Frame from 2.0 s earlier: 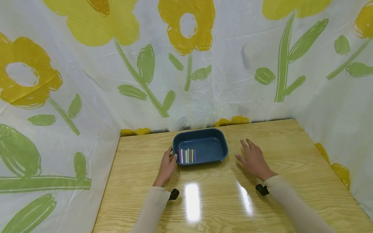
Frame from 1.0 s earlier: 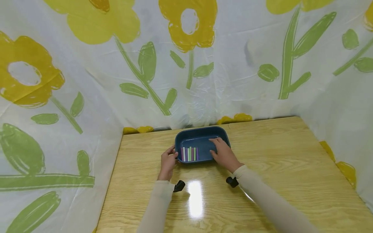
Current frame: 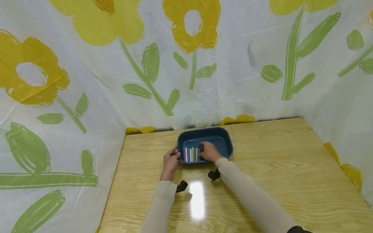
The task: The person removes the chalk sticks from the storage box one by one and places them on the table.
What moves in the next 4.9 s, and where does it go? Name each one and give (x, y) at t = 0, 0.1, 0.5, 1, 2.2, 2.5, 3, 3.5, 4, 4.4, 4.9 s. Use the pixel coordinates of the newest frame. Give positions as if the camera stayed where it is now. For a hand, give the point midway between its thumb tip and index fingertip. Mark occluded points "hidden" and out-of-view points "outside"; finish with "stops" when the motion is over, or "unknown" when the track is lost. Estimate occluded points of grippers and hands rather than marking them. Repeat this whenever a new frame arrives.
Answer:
purple chalk stick: (199, 154) (199, 154) (200, 153) (209, 144) (244, 151) (252, 153) stops
green chalk stick: (197, 155) (197, 155) (197, 155) (197, 155) (197, 155) (197, 155) (197, 155) (197, 155) (197, 154) (198, 152) (212, 146)
right hand: (197, 151) (197, 152) (198, 152) (208, 140) (246, 142) (220, 141) (197, 147) (195, 150) (195, 153) (197, 148) (211, 140)

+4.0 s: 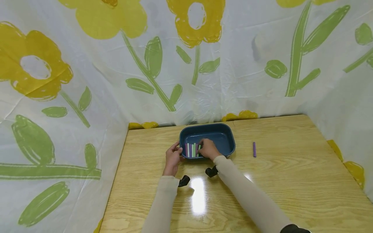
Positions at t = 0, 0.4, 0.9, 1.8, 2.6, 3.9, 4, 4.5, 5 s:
green chalk stick: (199, 150) (200, 148) (214, 142) (255, 145) (262, 149) (257, 149) stops
right hand: (197, 149) (199, 143) (213, 136) (254, 138) (263, 142) (200, 141) (198, 141) (194, 143) (196, 146)

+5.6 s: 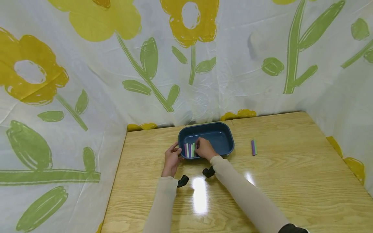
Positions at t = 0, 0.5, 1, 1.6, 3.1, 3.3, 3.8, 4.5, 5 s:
dark pink chalk stick: (196, 149) (196, 145) (207, 142) (232, 139) (261, 146) (258, 147) stops
right hand: (195, 148) (195, 143) (206, 137) (233, 132) (262, 141) (261, 141) (251, 136) (217, 138) (203, 141)

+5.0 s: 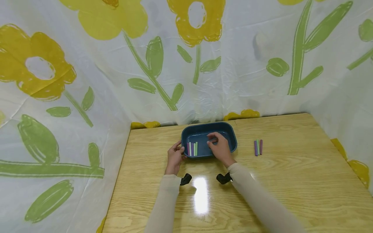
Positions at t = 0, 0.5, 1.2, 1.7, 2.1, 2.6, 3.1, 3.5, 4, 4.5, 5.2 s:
green chalk stick: (196, 149) (196, 149) (196, 149) (196, 149) (197, 149) (198, 145) (216, 139) (239, 141) (263, 147) (269, 149) hidden
right hand: (206, 140) (196, 140) (196, 143) (195, 146) (195, 147) (196, 139) (215, 133) (239, 134) (265, 140) (271, 143) (255, 139)

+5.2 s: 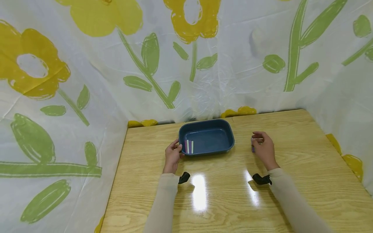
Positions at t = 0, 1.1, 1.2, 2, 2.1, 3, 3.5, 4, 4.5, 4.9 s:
white chalk stick: (192, 148) (192, 148) (192, 148) (192, 148) (192, 148) (192, 147) (193, 141) (216, 137) (245, 138) (262, 143)
right hand: (252, 136) (200, 137) (198, 137) (188, 138) (189, 138) (191, 145) (191, 136) (215, 132) (246, 133) (264, 137)

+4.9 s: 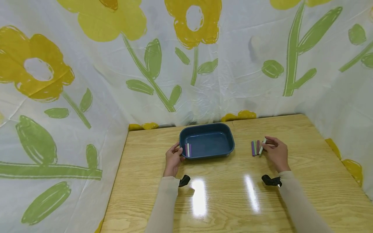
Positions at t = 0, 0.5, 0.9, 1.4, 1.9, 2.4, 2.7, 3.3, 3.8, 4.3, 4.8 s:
purple chalk stick: (191, 151) (191, 151) (191, 151) (191, 151) (191, 151) (191, 151) (191, 151) (191, 151) (191, 150) (191, 148) (190, 143)
right hand: (264, 141) (268, 143) (267, 141) (237, 136) (206, 139) (190, 141) (188, 142) (190, 145) (189, 147) (189, 148) (189, 140)

